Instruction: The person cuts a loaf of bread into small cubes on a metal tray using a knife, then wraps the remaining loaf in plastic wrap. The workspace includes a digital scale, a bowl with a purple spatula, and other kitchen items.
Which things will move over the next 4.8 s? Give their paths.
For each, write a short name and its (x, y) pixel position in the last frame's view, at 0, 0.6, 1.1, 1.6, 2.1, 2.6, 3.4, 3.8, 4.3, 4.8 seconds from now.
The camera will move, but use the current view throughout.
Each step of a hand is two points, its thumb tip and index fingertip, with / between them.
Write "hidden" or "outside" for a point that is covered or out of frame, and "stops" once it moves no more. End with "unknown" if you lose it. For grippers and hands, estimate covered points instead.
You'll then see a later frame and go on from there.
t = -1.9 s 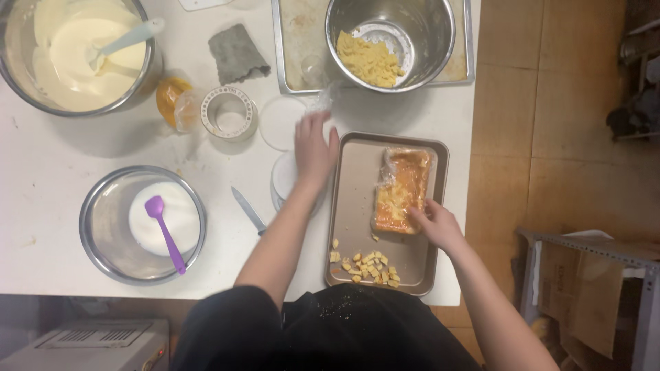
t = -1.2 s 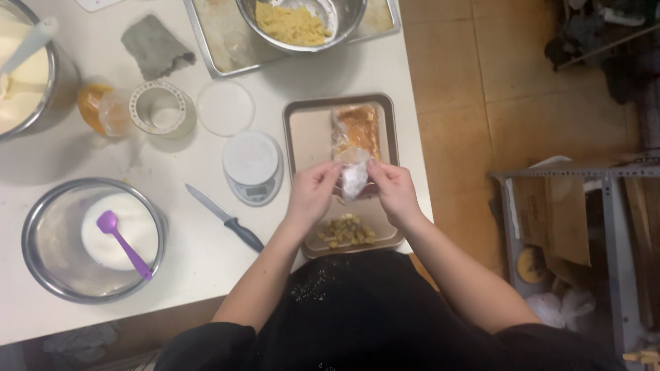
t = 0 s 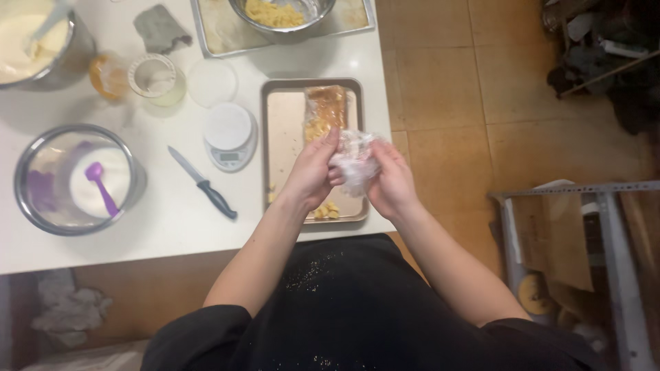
clear plastic wrap sheet: (355, 161) (439, 181) (440, 178) (394, 158) (324, 164) (305, 155) (344, 137) (362, 138) (339, 131) (331, 151)
left hand: (333, 128)/(342, 145) (411, 188)/(413, 186) (429, 188)/(427, 179) (390, 170)/(389, 168) (303, 145)/(296, 153) (248, 135)/(247, 145) (304, 142)/(302, 138) (349, 173)/(357, 170) (284, 131)/(284, 130) (276, 138)/(284, 139)
right hand: (379, 147)/(370, 147) (450, 170)/(452, 181) (447, 145)/(423, 153) (396, 144)/(378, 133) (354, 176)/(363, 170) (356, 155)/(357, 156) (356, 112)/(365, 112) (377, 104)/(381, 110) (390, 116)/(398, 122) (368, 122)/(364, 130)

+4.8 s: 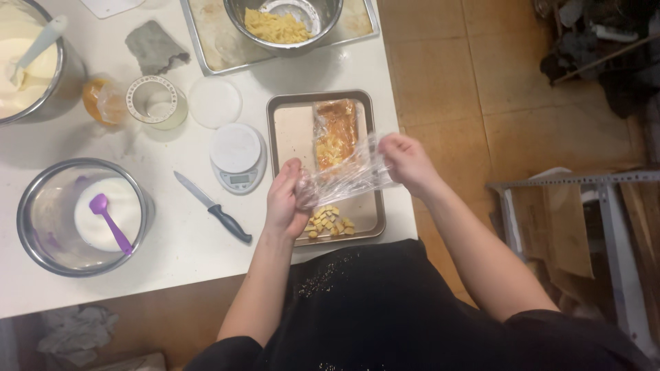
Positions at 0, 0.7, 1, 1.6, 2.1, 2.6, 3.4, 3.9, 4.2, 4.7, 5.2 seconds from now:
clear plastic wrap sheet: (349, 175) (422, 177) (403, 190) (392, 157) (358, 131) (356, 113) (349, 108) stops
left hand: (292, 166)/(300, 166) (384, 190)/(379, 186) (387, 224)/(372, 219) (379, 188)/(374, 191) (339, 177)/(341, 175) (345, 143)/(333, 150) (340, 139)/(342, 136) (360, 146)/(363, 141) (337, 155)/(335, 154) (347, 145)/(337, 142) (341, 146)/(339, 144)
right hand: (383, 142)/(380, 151) (436, 111)/(422, 139) (393, 127)/(389, 130) (379, 106)/(379, 108) (334, 77)/(336, 82) (305, 69)/(311, 75) (298, 52)/(303, 59) (296, 52)/(303, 59) (295, 52)/(301, 58) (296, 49)/(303, 57) (299, 45)/(307, 52)

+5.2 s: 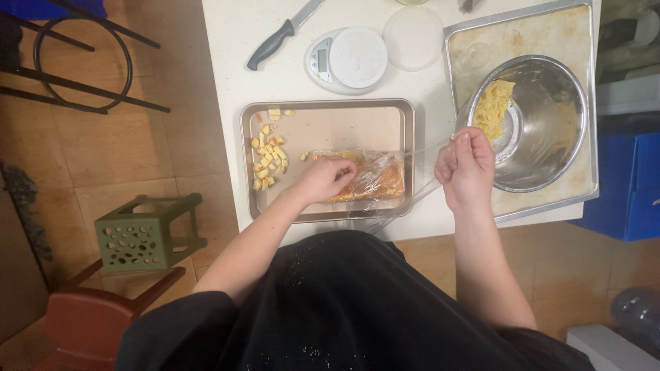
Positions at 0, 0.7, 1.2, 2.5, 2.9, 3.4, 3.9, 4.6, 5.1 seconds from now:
clear plastic wrap sheet: (392, 183) (399, 187) (399, 189) (387, 213) (383, 204) (384, 204) (375, 188) (356, 169) (354, 173)
left hand: (349, 176)/(352, 175) (361, 195)/(364, 192) (376, 164)/(372, 169) (369, 211)/(353, 209) (366, 180)/(356, 190) (353, 208)/(338, 206) (329, 155)/(312, 159) (315, 134)/(305, 132) (299, 134)/(304, 128)
right hand: (465, 132)/(456, 142) (472, 133)/(462, 141) (468, 137)/(458, 147) (452, 155)/(443, 162) (455, 141)/(447, 145) (464, 147)/(457, 152) (461, 133)/(453, 138) (399, 121)/(405, 114) (410, 152)/(396, 145)

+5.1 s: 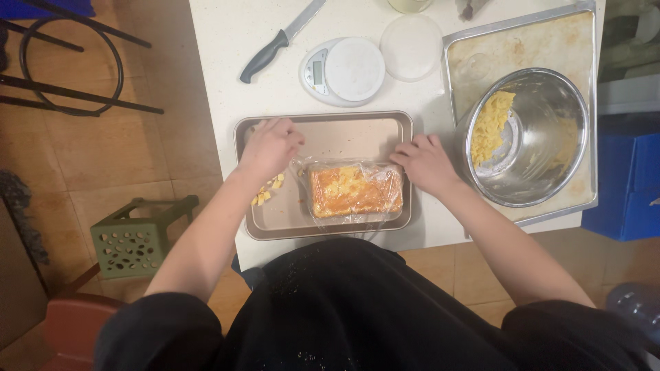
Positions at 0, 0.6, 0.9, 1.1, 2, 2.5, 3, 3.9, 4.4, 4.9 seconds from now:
golden bread loaf: (356, 191) (355, 210) (353, 225) (350, 225) (382, 222) (364, 246) (394, 247) (413, 204) (435, 199) (419, 192)
clear plastic wrap sheet: (351, 187) (355, 211) (353, 225) (351, 226) (380, 222) (362, 246) (383, 262) (404, 201) (408, 200) (391, 198)
left hand: (295, 149)/(300, 143) (337, 209)/(331, 186) (333, 227)/(331, 206) (335, 220)/(329, 205) (355, 232)/(352, 210) (332, 259)/(335, 253) (334, 251)/(340, 257) (352, 208)/(360, 205) (323, 219)/(330, 231) (307, 208)/(310, 220)
right hand: (408, 164)/(393, 157) (372, 210)/(375, 180) (375, 233)/(374, 197) (364, 235)/(369, 199) (384, 221)/(400, 196) (370, 235)/(368, 228) (400, 240)/(386, 216) (430, 204)/(431, 177) (451, 203)/(451, 180) (436, 200)/(435, 180)

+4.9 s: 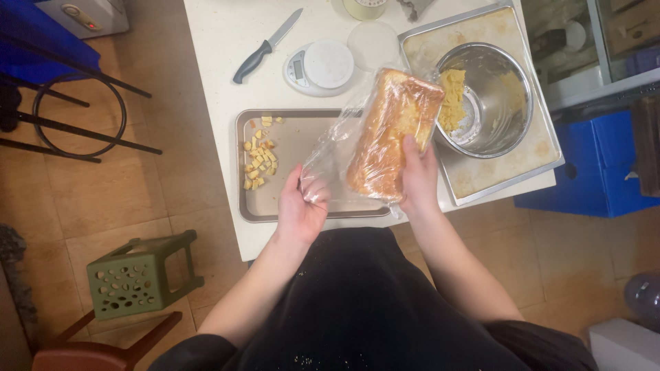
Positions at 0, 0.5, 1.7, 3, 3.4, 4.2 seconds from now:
golden bread loaf: (394, 135) (389, 166) (402, 141) (348, 167) (360, 165) (353, 156)
clear plastic wrap sheet: (371, 144) (380, 171) (392, 145) (344, 179) (358, 178) (354, 172)
left hand: (299, 163)/(303, 173) (325, 149)/(323, 126) (329, 160)/(324, 157) (332, 161)/(352, 167) (343, 156)/(356, 164) (301, 177)/(327, 184)
right hand: (409, 139)/(407, 129) (407, 163)/(395, 156) (419, 151)/(411, 134) (370, 170)/(353, 161) (385, 158)/(375, 166) (368, 171)/(366, 175)

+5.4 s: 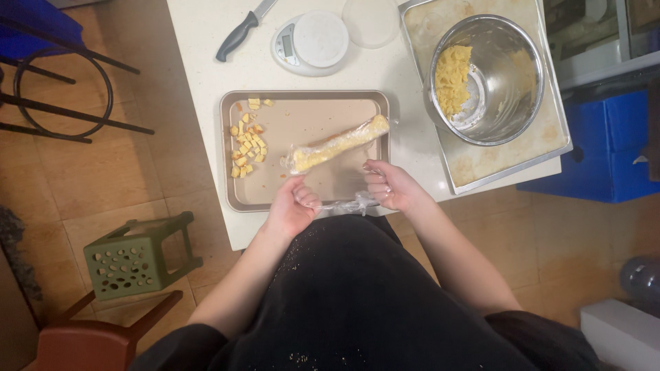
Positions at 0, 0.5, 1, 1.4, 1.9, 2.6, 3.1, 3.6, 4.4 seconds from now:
golden bread loaf: (339, 144) (339, 144) (344, 123) (354, 144) (345, 162) (345, 162) (331, 166) (332, 170) (333, 173)
clear plastic wrap sheet: (341, 174) (348, 173) (355, 154) (359, 165) (353, 169) (343, 178) (346, 169) (343, 175) (337, 175)
left hand: (300, 179)/(291, 195) (321, 165)/(309, 133) (317, 149)/(317, 127) (322, 158)/(335, 139) (367, 213)/(361, 184) (332, 199)/(326, 195) (339, 192)/(332, 188) (325, 205)/(320, 205) (303, 175)/(296, 184)
right hand: (371, 164)/(372, 171) (375, 170)/(376, 178) (380, 164)/(388, 179) (390, 180)/(393, 190) (387, 169)/(390, 171) (379, 177)/(377, 160) (390, 151)/(386, 148) (377, 148)/(377, 146) (373, 155)/(374, 159)

